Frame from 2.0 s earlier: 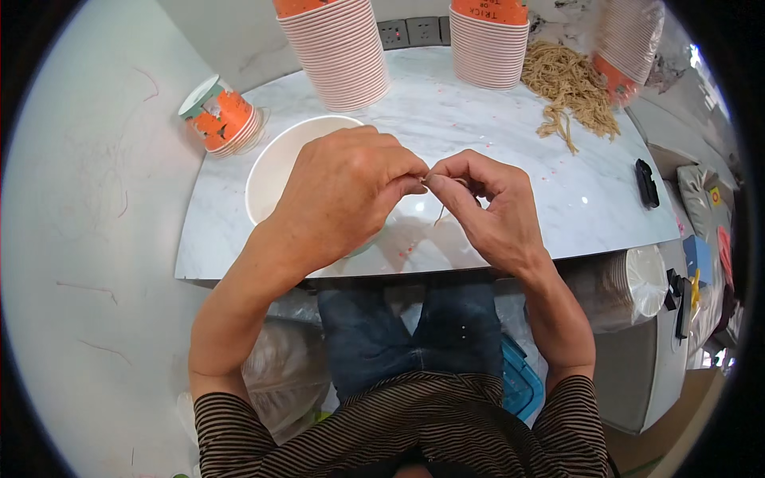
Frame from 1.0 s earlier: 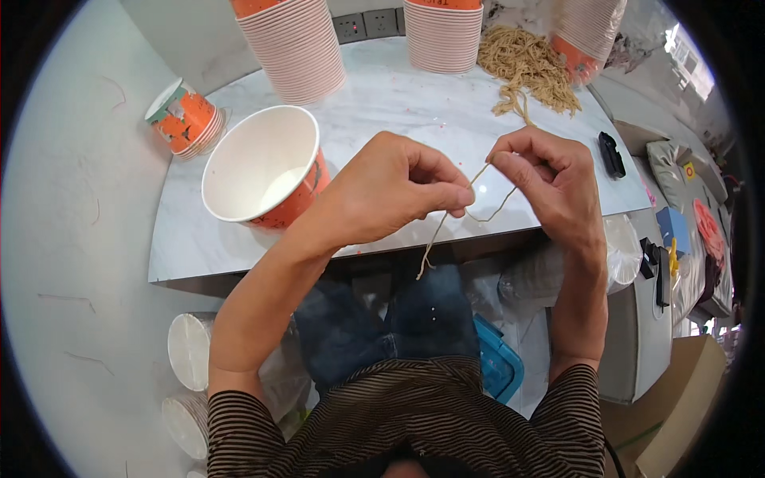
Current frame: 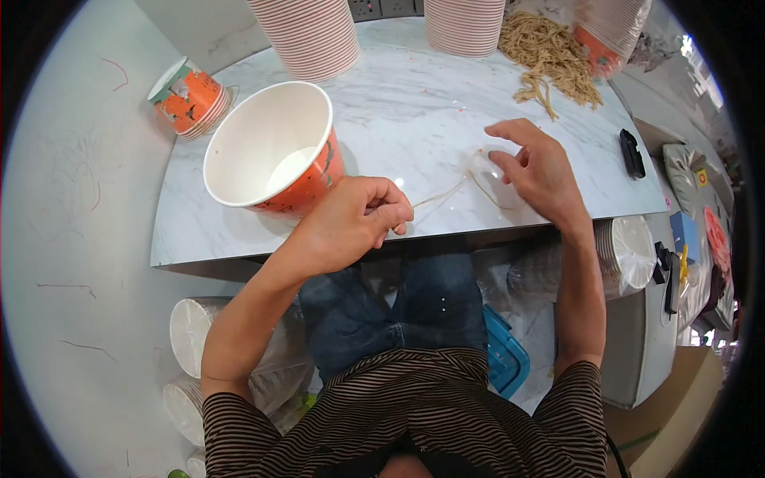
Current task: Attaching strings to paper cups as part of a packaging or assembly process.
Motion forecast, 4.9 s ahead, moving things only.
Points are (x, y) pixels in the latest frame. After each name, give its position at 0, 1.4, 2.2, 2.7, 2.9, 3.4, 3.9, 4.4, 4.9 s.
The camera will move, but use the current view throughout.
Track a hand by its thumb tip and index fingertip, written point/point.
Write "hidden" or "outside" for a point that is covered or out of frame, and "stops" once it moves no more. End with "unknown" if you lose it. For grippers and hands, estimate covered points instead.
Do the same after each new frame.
orange Halloween paper cup: (274, 151) (278, 135) (273, 139) (272, 137) (272, 142) (271, 144) (269, 176) (270, 207) (270, 207)
piece of twine: (469, 177) (479, 173) (458, 171) (456, 169) (450, 171) (450, 171) (323, 155) (374, 131) (349, 135)
left hand: (408, 210)/(405, 220) (316, 182)/(302, 134) (302, 193)/(298, 139) (303, 189)/(298, 131) (287, 159)/(298, 121) (302, 150)/(305, 151) (272, 84)/(289, 89) (354, 137)/(342, 145) (334, 135)/(328, 148)
right hand: (495, 154)/(490, 133) (369, 183)/(374, 179) (347, 161)/(346, 155) (337, 158)/(337, 151) (337, 157)/(337, 151) (335, 157)/(337, 148) (342, 168)/(339, 161) (379, 122)/(380, 121) (354, 167)/(350, 159)

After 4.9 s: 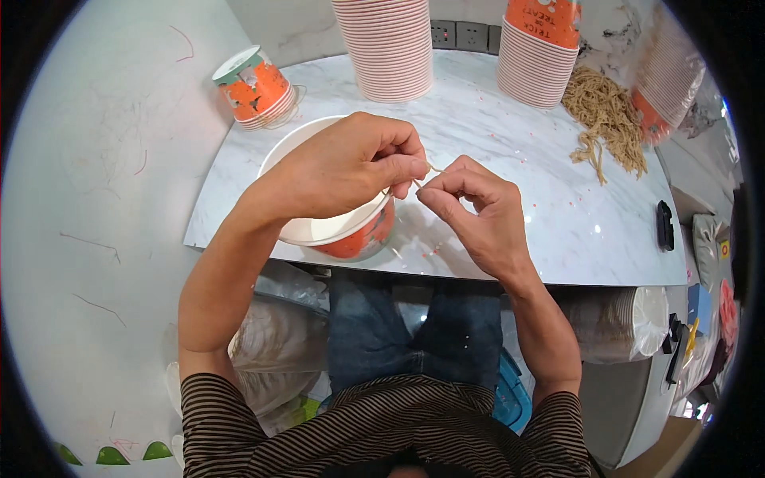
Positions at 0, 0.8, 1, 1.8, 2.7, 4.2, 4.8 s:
piece of twine: (430, 171) (415, 197) (417, 189) (405, 189) (404, 193) (403, 193) (414, 196)
left hand: (418, 168)/(408, 178) (398, 203)/(409, 188) (399, 192)/(407, 185) (392, 183)/(391, 173) (388, 194)/(381, 196) (374, 183)/(378, 166) (393, 201)/(390, 188)
right hand: (427, 202)/(424, 192) (425, 198)/(417, 214) (438, 188)/(415, 196) (400, 201)/(402, 205) (407, 201)/(410, 195) (425, 196)/(425, 204) (433, 197)/(427, 199)

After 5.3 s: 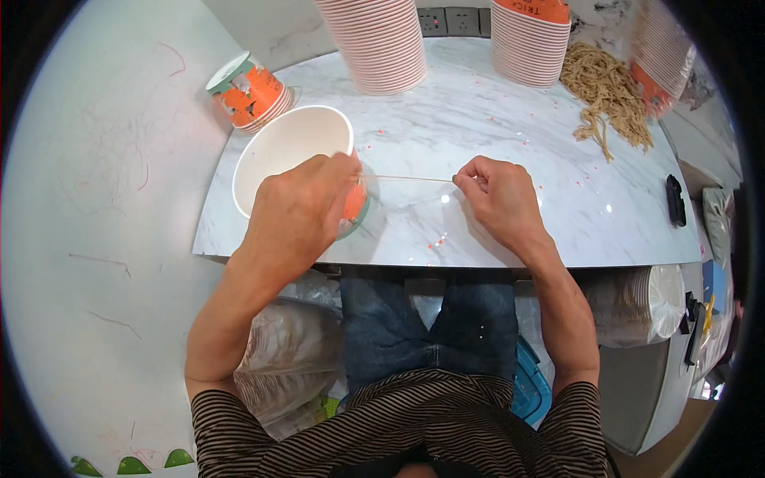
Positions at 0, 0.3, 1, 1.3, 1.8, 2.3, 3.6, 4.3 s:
orange Halloween paper cup: (296, 158) (324, 170) (362, 151) (348, 147) (329, 138) (327, 150) (353, 132) (350, 129)
piece of twine: (409, 179) (407, 191) (485, 148) (393, 113) (373, 99) (407, 92) (388, 91) (392, 119)
left hand: (346, 188)/(352, 169) (351, 194)/(355, 145) (273, 169)/(285, 160) (418, 253)/(426, 227) (346, 186)/(361, 150) (409, 111)/(414, 109) (361, 181)/(364, 153) (369, 177)/(367, 142)
right hand: (459, 180)/(465, 180) (449, 192)/(453, 196) (624, 154)/(599, 107) (570, 61)/outside (506, 15)/(411, 31) (447, 62)/(379, 54) (456, 118)/(452, 118) (418, 179)/(416, 171)

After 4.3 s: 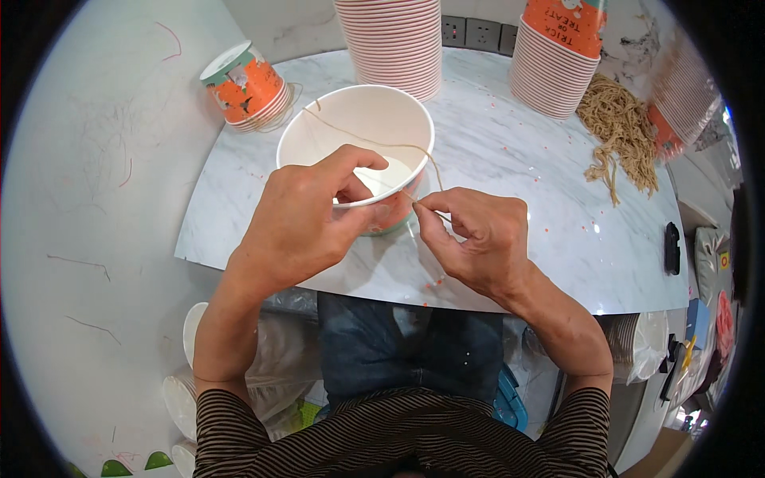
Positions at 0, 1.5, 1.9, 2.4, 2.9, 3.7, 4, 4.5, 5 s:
orange Halloween paper cup: (359, 155) (353, 163) (391, 164) stops
piece of twine: (406, 146) (420, 157) (303, 144) (417, 128) (414, 159) (417, 156) (412, 154) (413, 145) (419, 148)
left hand: (374, 209)/(375, 169) (384, 186)/(389, 185) (405, 183)/(407, 185) (399, 178)/(394, 176) (402, 166)/(395, 177) (394, 206)/(403, 115) (396, 199)/(408, 118) (394, 186)/(402, 168) (397, 186)/(397, 177)
right hand: (427, 217)/(426, 209) (424, 209)/(424, 201) (415, 211)/(414, 200) (449, 190)/(443, 180) (425, 197)/(427, 172) (427, 193)/(423, 182) (422, 193)/(418, 187) (428, 190)/(428, 176) (422, 198)/(422, 191)

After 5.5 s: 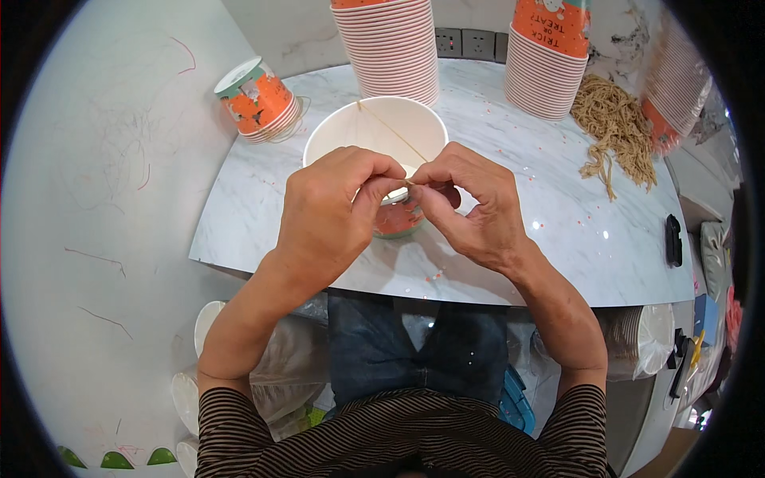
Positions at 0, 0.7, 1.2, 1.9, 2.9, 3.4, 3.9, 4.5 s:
orange Halloween paper cup: (381, 158) (381, 158) (381, 158) (381, 166) (400, 165) (371, 154) (369, 153) (370, 190)
piece of twine: (411, 148) (414, 152) (423, 146) (431, 173) (456, 162) (446, 161) (442, 160) (395, 153)
left hand: (385, 181)/(383, 174) (405, 176)/(399, 182) (395, 178)/(396, 163) (407, 197)/(405, 179) (391, 206)/(392, 194) (394, 187)/(415, 160) (395, 203)/(417, 188) (320, 146)/(330, 128)
right hand: (423, 192)/(419, 183) (426, 198)/(426, 190) (436, 177)/(438, 175) (440, 169)/(438, 172) (486, 139)/(479, 127) (449, 231)/(412, 222) (447, 229)/(415, 217) (449, 229)/(431, 160)

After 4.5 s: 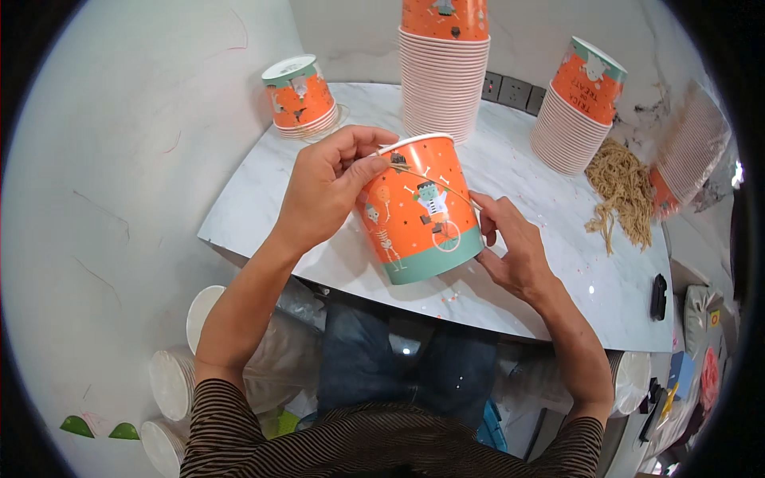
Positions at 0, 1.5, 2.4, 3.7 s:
orange Halloween paper cup: (420, 209) (295, 85) (297, 91) (297, 91)
piece of twine: (430, 180) (322, 126) stops
left hand: (380, 158)/(390, 144) (288, 179)/(286, 174) (288, 177)/(287, 174) (442, 67)/(449, 46)
right hand: (468, 258)/(468, 194) (312, 44)/(323, 49) (335, 66)/(349, 65) outside

